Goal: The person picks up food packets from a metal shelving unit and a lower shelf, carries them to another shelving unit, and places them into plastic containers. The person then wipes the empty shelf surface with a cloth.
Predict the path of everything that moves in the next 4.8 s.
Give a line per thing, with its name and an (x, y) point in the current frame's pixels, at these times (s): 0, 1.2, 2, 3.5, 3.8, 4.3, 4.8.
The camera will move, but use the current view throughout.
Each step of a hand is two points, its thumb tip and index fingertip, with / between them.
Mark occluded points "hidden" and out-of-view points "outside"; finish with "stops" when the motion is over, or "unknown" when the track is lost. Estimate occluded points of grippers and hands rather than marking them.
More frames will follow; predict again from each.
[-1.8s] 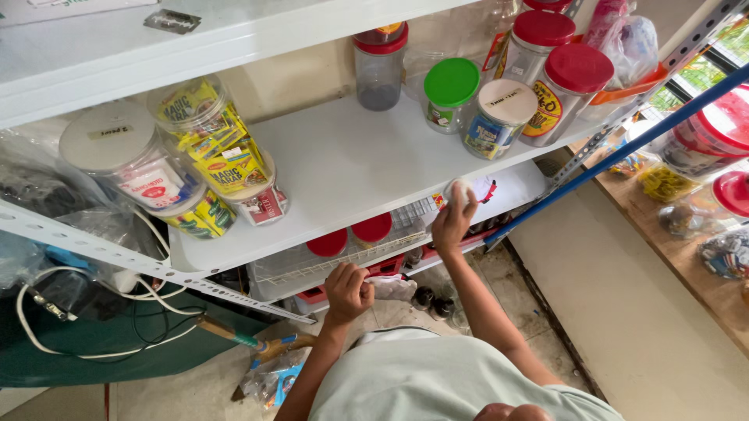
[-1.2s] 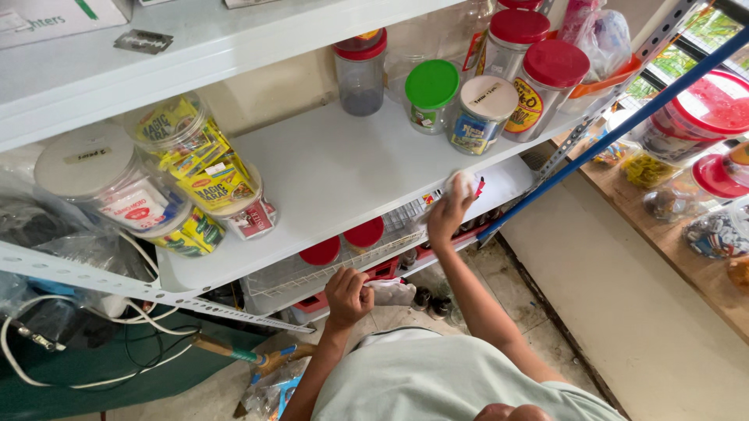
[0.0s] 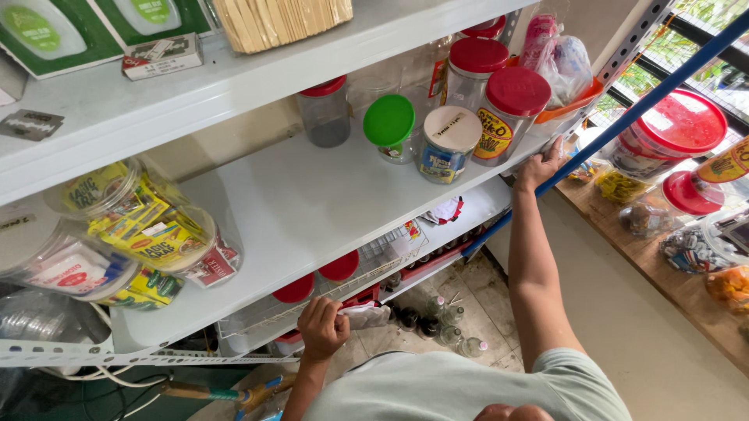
small white rag: (550, 149) (417, 269) hidden hidden hidden hidden (372, 301)
round red and black cloth: (364, 316) (343, 325) (363, 281) (286, 180) (286, 183) (306, 189) (337, 243)
left hand: (334, 312)/(337, 306) (314, 326)/(315, 318) (305, 296)/(292, 279) (236, 349)/(225, 335) (238, 347)/(228, 334) (246, 348)/(237, 335) (313, 264)/(311, 249)
right hand: (542, 153)/(564, 128) (416, 250)/(412, 229) (387, 276)/(386, 252) (264, 218)/(248, 191) (260, 198)/(254, 177) (285, 205)/(279, 181) (324, 267)/(314, 240)

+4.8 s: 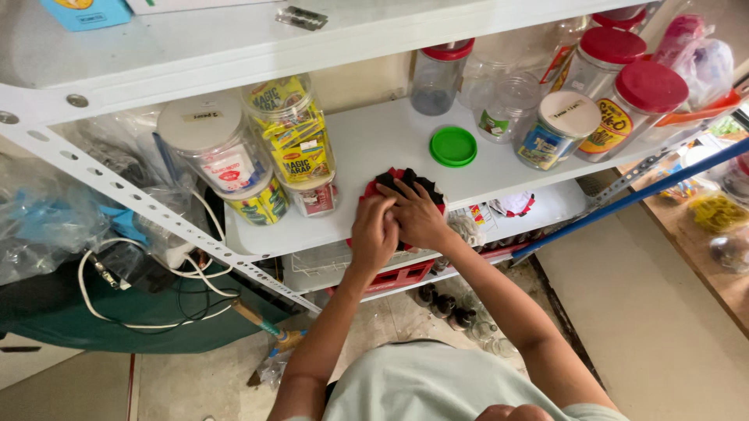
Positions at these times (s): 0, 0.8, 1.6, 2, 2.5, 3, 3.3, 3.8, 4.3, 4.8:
round red and black cloth: (401, 205) (481, 202) (346, 160) (420, 154) (472, 175) (502, 193) (390, 200) (468, 193) (437, 201) (304, 249)
green plastic lid: (453, 146) (435, 143) (353, 233) (370, 242) (388, 242) (375, 242) (355, 248) (352, 252) (309, 274) (266, 297)
left hand: (389, 216)/(390, 201) (437, 167)/(435, 160) (368, 258)/(359, 251) (381, 265)/(373, 259) (398, 264)/(390, 258) (387, 267)/(377, 259) (369, 273)/(360, 265) (365, 277)/(356, 269) (331, 301)/(317, 293) (294, 319)/(280, 313)
right hand: (387, 225)/(380, 200) (465, 215)/(455, 191) (318, 173)/(320, 149) (396, 157)/(399, 135) (449, 171)/(457, 150) (488, 184)/(493, 171) (374, 202)/(374, 184) (452, 199)/(458, 184) (415, 220)/(419, 201) (299, 270)/(274, 266)

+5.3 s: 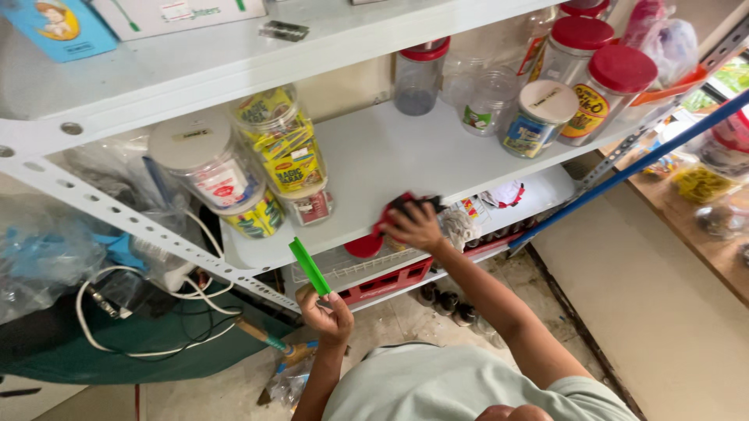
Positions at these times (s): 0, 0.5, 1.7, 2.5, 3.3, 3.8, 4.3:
round red and black cloth: (408, 215) (528, 178) (454, 165) stops
green plastic lid: (310, 267) (360, 248) (353, 262) (271, 301) (260, 247) (267, 190) (282, 227)
blue-label jar with cream lid: (536, 119) (536, 119) (542, 123) (333, 205) (225, 218) stops
white-lidded jar of red and white sachets: (208, 164) (208, 164) (208, 164) (208, 164) (172, 169) (190, 129) (184, 157)
jar of yellow and green sachets: (255, 215) (255, 215) (255, 215) (255, 215) (218, 211) (220, 158) (234, 171)
jar of yellow Magic Sarap sachets: (282, 143) (282, 143) (282, 143) (282, 143) (255, 137) (260, 108) (249, 135)
small jar of dark red sachets: (311, 206) (311, 206) (311, 206) (311, 206) (273, 190) (274, 147) (276, 170)
left hand: (334, 293)/(321, 287) (374, 277)/(363, 270) (368, 289)/(359, 280) (253, 302)/(260, 301) (234, 213)/(185, 208) (240, 160)/(195, 159) (263, 197)/(216, 188)
right hand: (396, 227)/(380, 223) (515, 196)/(526, 170) (512, 127)/(571, 114) (333, 213)/(362, 169) (274, 200)/(289, 192) (281, 161)/(289, 146) (335, 190)/(380, 169)

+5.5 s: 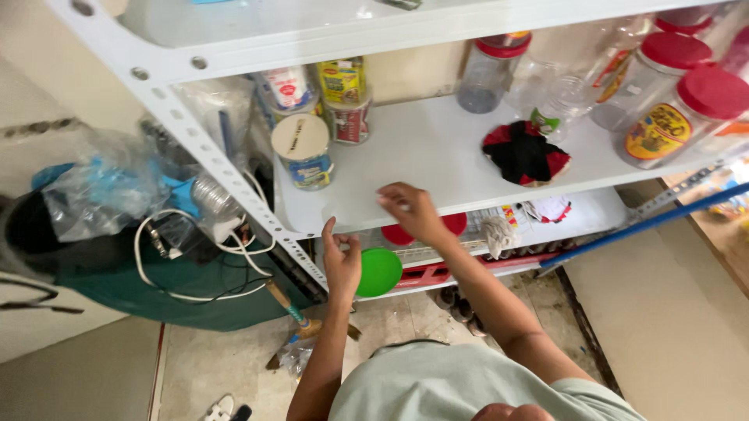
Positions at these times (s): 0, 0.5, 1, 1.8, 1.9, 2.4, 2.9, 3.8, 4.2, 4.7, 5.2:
green plastic lid: (377, 272) (500, 223) (640, 166) (490, 172) (488, 175) (494, 158) (494, 158) hidden hidden hidden hidden
clear jar with green label: (559, 108) (559, 108) (562, 86) (432, 166) (432, 169) (444, 162) (444, 162) hidden hidden hidden hidden
left hand: (356, 237)/(334, 219) (470, 186)/(460, 166) (565, 108)/(562, 84) (435, 185)/(425, 174) (435, 188)/(424, 171) (489, 241)/(475, 209) (683, 333)/(676, 282) outside outside outside unknown
right hand: (382, 202)/(381, 192) (515, 236)/(514, 211) (624, 187)/(641, 173) (491, 196)/(484, 183) (489, 202)/(484, 186) (522, 236)/(540, 211) (748, 352)/outside unknown

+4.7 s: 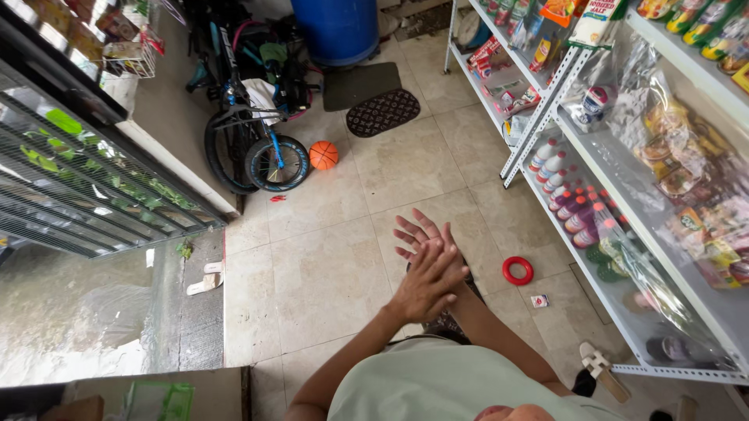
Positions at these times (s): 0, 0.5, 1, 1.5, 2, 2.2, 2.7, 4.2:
left hand: (455, 294)/(463, 262) (379, 177)/(371, 153) (376, 111)/(374, 100) (371, 56)/(378, 38) outside outside outside outside
right hand: (451, 222)/(414, 209) (395, 190)/(376, 183) (396, 92)/(386, 96) (410, 27)/(410, 25) outside outside outside outside

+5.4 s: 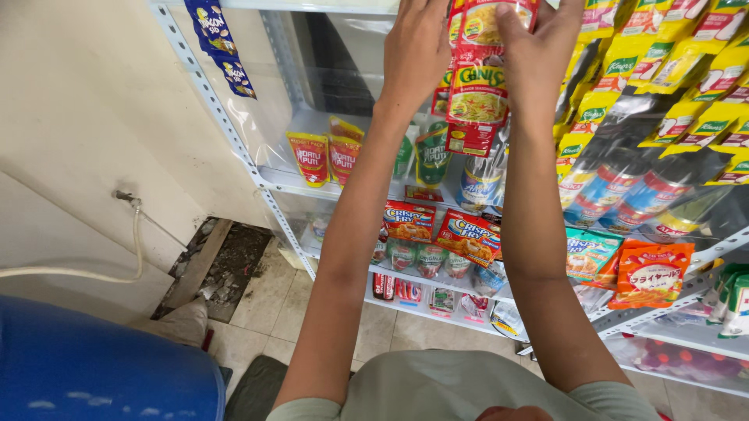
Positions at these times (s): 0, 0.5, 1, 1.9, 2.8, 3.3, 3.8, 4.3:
strip of red Ginisa seasoning packets: (482, 72) (500, 94) (523, 122) (525, 297) (590, 385) outside outside outside
single red seasoning packet: (424, 194) (424, 194) (424, 194) (422, 203) (397, 217) (622, 391) outside outside
left hand: (443, 24)/outside (427, 29)/outside (429, 51)/(444, 15) (399, 208)/(410, 196) (403, 229)/(404, 224) (588, 354)/(590, 347) outside outside

